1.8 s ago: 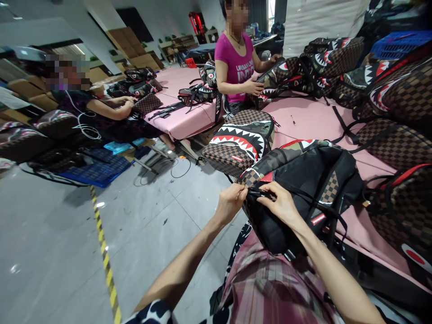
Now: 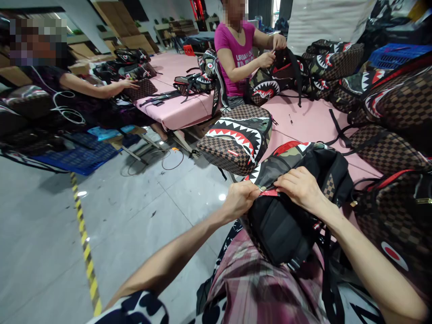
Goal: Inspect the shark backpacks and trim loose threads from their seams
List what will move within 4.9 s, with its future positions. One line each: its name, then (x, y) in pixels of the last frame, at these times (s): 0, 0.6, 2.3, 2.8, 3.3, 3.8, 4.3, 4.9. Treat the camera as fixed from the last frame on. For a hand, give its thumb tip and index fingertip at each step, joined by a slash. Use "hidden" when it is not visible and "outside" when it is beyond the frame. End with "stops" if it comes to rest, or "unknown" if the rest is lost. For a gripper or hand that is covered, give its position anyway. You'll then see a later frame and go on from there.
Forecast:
checkered camo shark backpack: (294, 200) (293, 197) (320, 223) (303, 208) (299, 210) stops
small black thread snips: hidden hidden hidden hidden (356, 267) (348, 222) (345, 223) (347, 190)
right hand: (278, 188)/(276, 186) (274, 185)/(269, 186) (426, 230)/(393, 241) (366, 257)/(365, 263) (346, 255)/(348, 248) (342, 218)/(354, 213) (341, 219)/(346, 212) (350, 194)/(349, 193)

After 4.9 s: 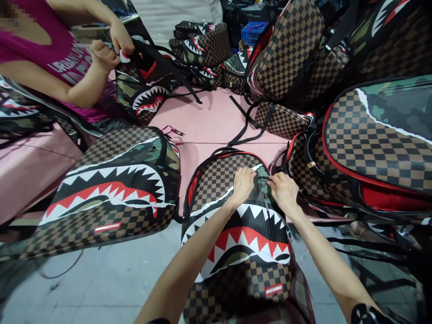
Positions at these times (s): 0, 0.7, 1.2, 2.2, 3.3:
checkered camo shark backpack: (236, 232) (236, 232) (235, 233) (225, 240) (224, 240)
small black thread snips: (266, 178) (264, 177) (263, 177) (269, 185) (266, 168)
left hand: (254, 173)/(255, 177) (250, 175)/(252, 178) (249, 176)/(251, 180) (248, 208)/(242, 185) (238, 209)/(237, 186)
right hand: (269, 181)/(269, 179) (269, 180)/(268, 178) (266, 180)/(266, 178) (255, 188)/(257, 185) (263, 175)/(263, 169)

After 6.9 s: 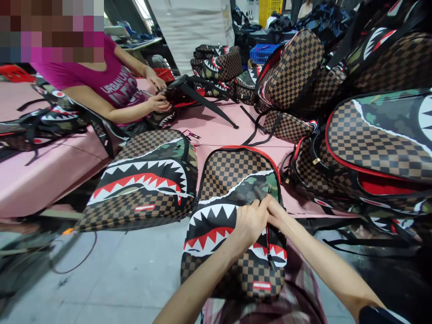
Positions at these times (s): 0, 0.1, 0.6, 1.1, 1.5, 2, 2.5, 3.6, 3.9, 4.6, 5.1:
checkered camo shark backpack: (235, 221) (236, 220) (238, 220) (238, 221) (241, 220) (240, 217) (238, 219) (238, 222) (240, 222) stops
left hand: (264, 209)/(269, 196) (268, 210)/(270, 197) (266, 254)/(274, 243) (270, 259)/(276, 256) (215, 223)/(218, 214) (209, 186)/(211, 183) (200, 221)/(204, 227) (230, 212)/(231, 217) (230, 212)/(229, 217) (250, 190)/(249, 178) (238, 187)/(233, 177)

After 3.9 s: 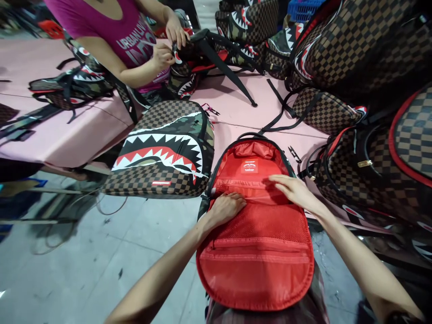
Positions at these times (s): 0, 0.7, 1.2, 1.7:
left hand: (246, 203)/(244, 207) (268, 183)/(269, 169) (255, 176)/(251, 165) (256, 173)/(252, 166)
right hand: (276, 184)/(268, 180) (277, 153)/(277, 151) (275, 151)/(271, 146) (291, 151)/(295, 147)

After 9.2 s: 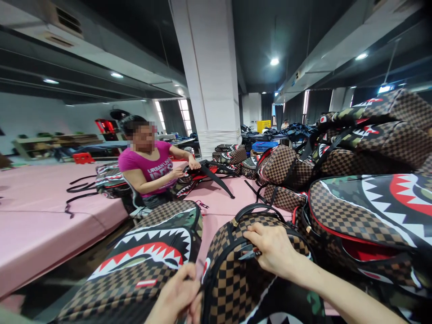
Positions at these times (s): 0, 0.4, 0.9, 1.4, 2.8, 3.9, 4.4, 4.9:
checkered camo shark backpack: (260, 279) (266, 277) (260, 275) (248, 272) (245, 237) (251, 311) (248, 305) (248, 306)
small black thread snips: (250, 255) (259, 239) hidden hidden hidden hidden hidden hidden
slim silver pen: hidden hidden hidden hidden (211, 189) (292, 248) (288, 250) (286, 250)
right hand: (258, 249)/(242, 237) (264, 233)/(251, 222) (301, 267)/(297, 263) (289, 253)/(286, 254) (213, 193)/(215, 195) (281, 244)/(280, 246) (274, 245)/(274, 248) (274, 246)/(273, 249)

